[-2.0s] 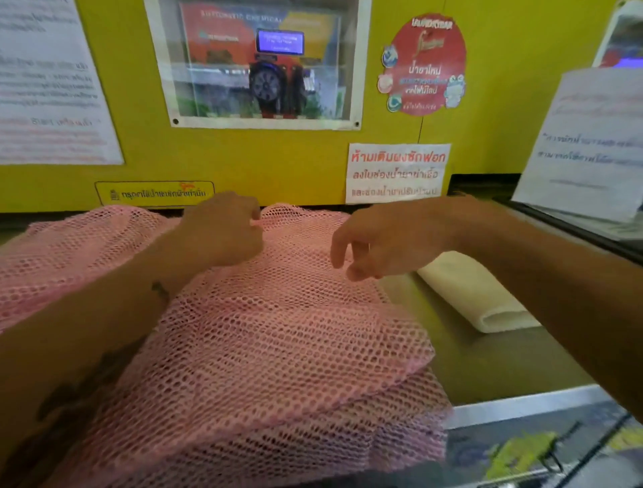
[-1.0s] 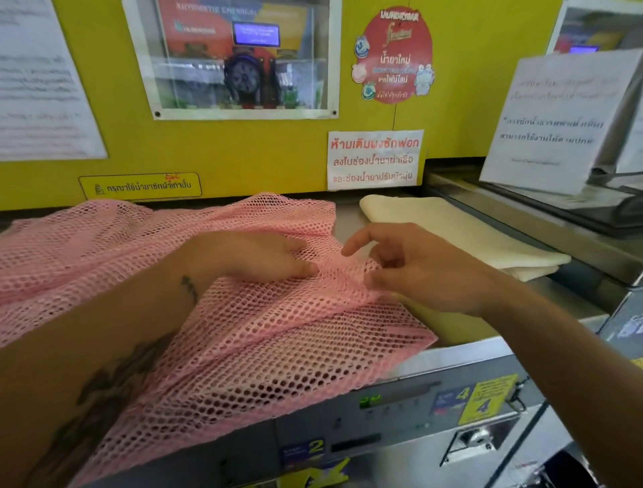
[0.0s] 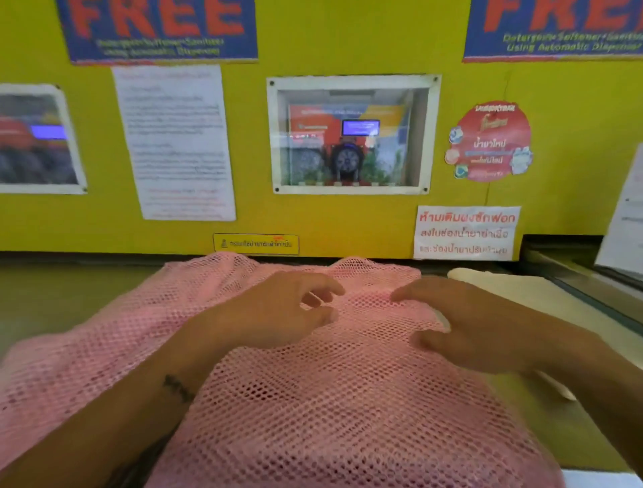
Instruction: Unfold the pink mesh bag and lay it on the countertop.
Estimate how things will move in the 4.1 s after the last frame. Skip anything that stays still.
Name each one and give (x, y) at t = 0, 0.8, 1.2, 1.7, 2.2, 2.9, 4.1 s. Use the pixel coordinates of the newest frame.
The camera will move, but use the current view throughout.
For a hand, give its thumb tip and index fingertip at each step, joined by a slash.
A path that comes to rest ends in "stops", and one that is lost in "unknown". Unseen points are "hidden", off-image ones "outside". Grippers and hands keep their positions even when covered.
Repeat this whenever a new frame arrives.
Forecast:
pink mesh bag: (276, 377) (285, 350) (274, 348) (270, 349) (278, 345) (238, 358) (277, 367)
left hand: (341, 312)/(352, 292) (199, 299)/(197, 286) (135, 282)/(144, 272) (156, 262)/(158, 263) (152, 273)/(158, 254) (57, 321)/(60, 322) (292, 299)/(280, 288)
right hand: (405, 336)/(383, 294) (219, 297)/(234, 282) (253, 295)/(273, 275) (212, 305)/(241, 283) (219, 308)/(245, 284) (111, 327)/(120, 288) (325, 313)/(330, 292)

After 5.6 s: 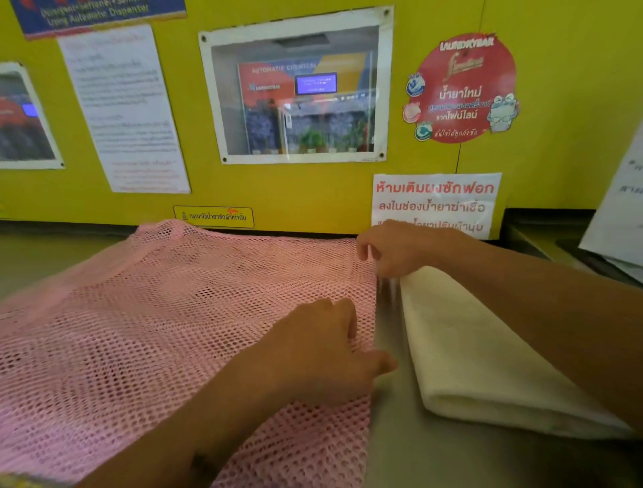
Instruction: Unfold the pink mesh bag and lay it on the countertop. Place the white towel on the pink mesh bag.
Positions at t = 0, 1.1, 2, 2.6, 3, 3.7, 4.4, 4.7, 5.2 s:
pink mesh bag: (191, 337) (101, 331) outside outside (1, 315) (47, 249) stops
white zippered mesh towel: (482, 352) (482, 352) (482, 352) (482, 352) (482, 352) (482, 352) (377, 348) (351, 343) (329, 299)
left hand: (397, 355)/(357, 337) (307, 353)/(279, 357) outside outside/(20, 264) (54, 296)/(77, 274) (151, 243)/(175, 215) (324, 288)/(332, 262) (256, 388)/(318, 307) (248, 232)/(259, 238)
right hand: (379, 271)/(362, 260) (344, 263)/(335, 256) (149, 196)/(144, 198) (123, 201)/(122, 186) (116, 255)/(134, 257) (235, 235)/(240, 213) (357, 277)/(367, 270) (400, 280)/(390, 268) (382, 187)/(373, 197)

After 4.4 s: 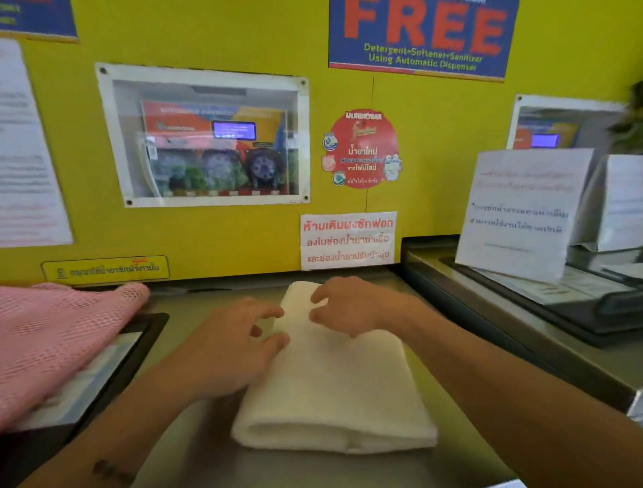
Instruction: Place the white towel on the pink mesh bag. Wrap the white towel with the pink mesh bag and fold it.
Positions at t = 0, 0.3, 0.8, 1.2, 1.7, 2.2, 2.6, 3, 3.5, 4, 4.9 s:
pink mesh bag: (50, 337) (50, 337) (50, 337) (50, 337) (50, 337) (50, 337) (50, 337) (50, 337) outside outside outside
white zippered mesh towel: (337, 377) (312, 381) (291, 342) (278, 361) (285, 394) (87, 389) outside outside outside outside hidden
left hand: (294, 329)/(292, 302) (257, 456)/(294, 349) (197, 284)/(213, 288) (176, 312)/(140, 274) (154, 363)/(192, 314) outside outside outside outside outside outside
right hand: (315, 312)/(315, 304) (347, 308)/(332, 299) (334, 229)/(318, 237) (304, 296)/(304, 272) (313, 329)/(293, 307) (159, 313)/(166, 275) outside/(3, 379) outside outside outside (8, 268)/outside

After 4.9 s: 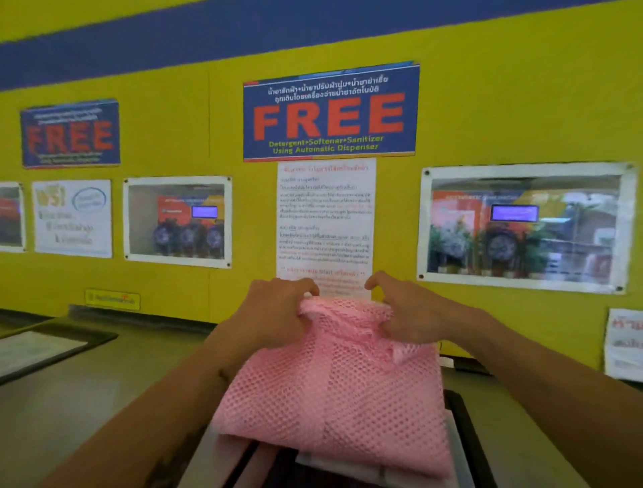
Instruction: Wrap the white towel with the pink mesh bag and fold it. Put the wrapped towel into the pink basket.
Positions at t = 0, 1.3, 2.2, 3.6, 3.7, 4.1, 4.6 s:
pink mesh bag: (337, 382) (331, 415) (332, 417) outside outside hidden hidden
white zippered mesh towel: hidden (381, 461) (321, 477) hidden hidden hidden hidden
left hand: (312, 316)/(319, 291) (276, 376)/(273, 359) (281, 388)/(270, 353) outside unknown
right hand: (378, 329)/(366, 284) (373, 397)/(366, 340) (366, 407)/(356, 358) outside outside unknown

